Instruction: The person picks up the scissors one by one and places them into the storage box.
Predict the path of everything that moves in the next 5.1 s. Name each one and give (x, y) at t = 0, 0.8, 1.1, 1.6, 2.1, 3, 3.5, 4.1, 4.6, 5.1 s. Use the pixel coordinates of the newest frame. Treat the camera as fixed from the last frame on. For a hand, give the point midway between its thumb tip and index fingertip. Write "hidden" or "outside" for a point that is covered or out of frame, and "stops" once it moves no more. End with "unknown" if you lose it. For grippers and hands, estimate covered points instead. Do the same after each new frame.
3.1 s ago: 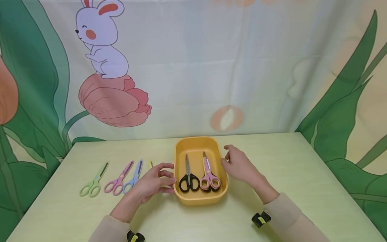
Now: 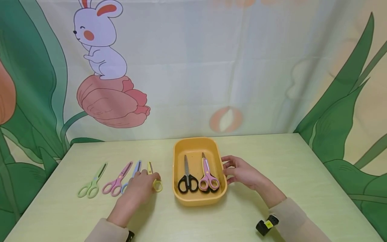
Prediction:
yellow scissors: (151, 173) (152, 171) (154, 170) (155, 163) (158, 154) (184, 152) (191, 160) (192, 166) (190, 167) (188, 175)
left hand: (157, 178) (160, 178) (161, 177) (162, 171) (163, 164) (186, 164) (193, 166) (192, 174) (192, 175) (191, 169)

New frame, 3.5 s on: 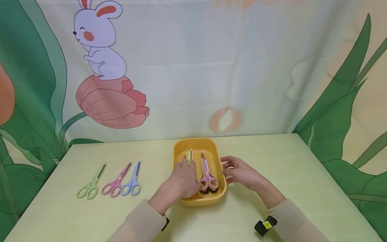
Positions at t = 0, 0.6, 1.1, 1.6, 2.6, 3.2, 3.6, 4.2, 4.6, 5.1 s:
yellow scissors: (190, 159) (191, 165) (190, 166) (189, 174) stops
blue scissors: (133, 179) (133, 179) (133, 179) (133, 179) (133, 179) (133, 179) (138, 169) stops
left hand: (193, 166) (191, 175) (191, 175) (191, 169) (163, 163) (145, 172) (143, 177) (147, 177) (146, 178) (148, 174)

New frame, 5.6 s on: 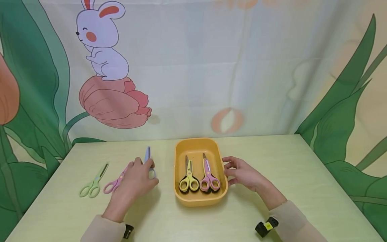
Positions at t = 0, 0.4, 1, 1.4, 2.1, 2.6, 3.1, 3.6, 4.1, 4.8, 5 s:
blue scissors: (148, 159) (154, 155) (175, 154) (185, 153) (191, 166) (189, 168) (189, 172) (189, 177) stops
left hand: (155, 167) (161, 164) (177, 164) (186, 165) (192, 174) (192, 177) (196, 169) (195, 166) (181, 160) (156, 166) (148, 170)

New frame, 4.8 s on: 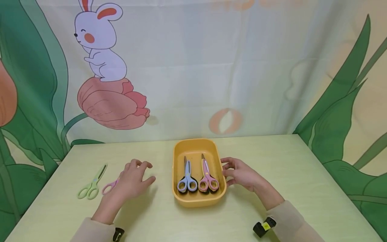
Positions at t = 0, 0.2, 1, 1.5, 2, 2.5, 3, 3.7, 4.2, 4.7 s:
pink scissors: (114, 183) (116, 181) (124, 174) (130, 173) (130, 174) (131, 172) (132, 167) (149, 156) (162, 153) (176, 154)
left hand: (154, 167) (147, 171) (131, 177) (138, 180) (137, 180) (137, 179) (141, 173) (154, 167) (166, 164) (178, 166)

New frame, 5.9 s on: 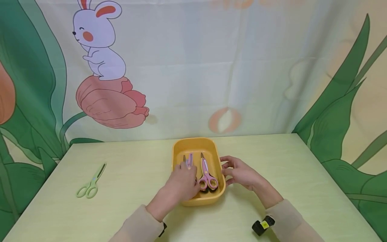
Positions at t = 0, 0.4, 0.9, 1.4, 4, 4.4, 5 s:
green scissors: (93, 182) (93, 182) (93, 182) (93, 182) (108, 175) stops
left hand: (191, 171) (191, 173) (191, 168) (166, 158) (119, 178) unknown

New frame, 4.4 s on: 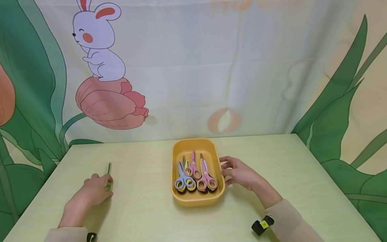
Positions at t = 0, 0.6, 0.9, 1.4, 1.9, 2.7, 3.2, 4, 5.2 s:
green scissors: (107, 176) (107, 175) (109, 173) (120, 165) (134, 161) (154, 154) (166, 153) (193, 157) (199, 164)

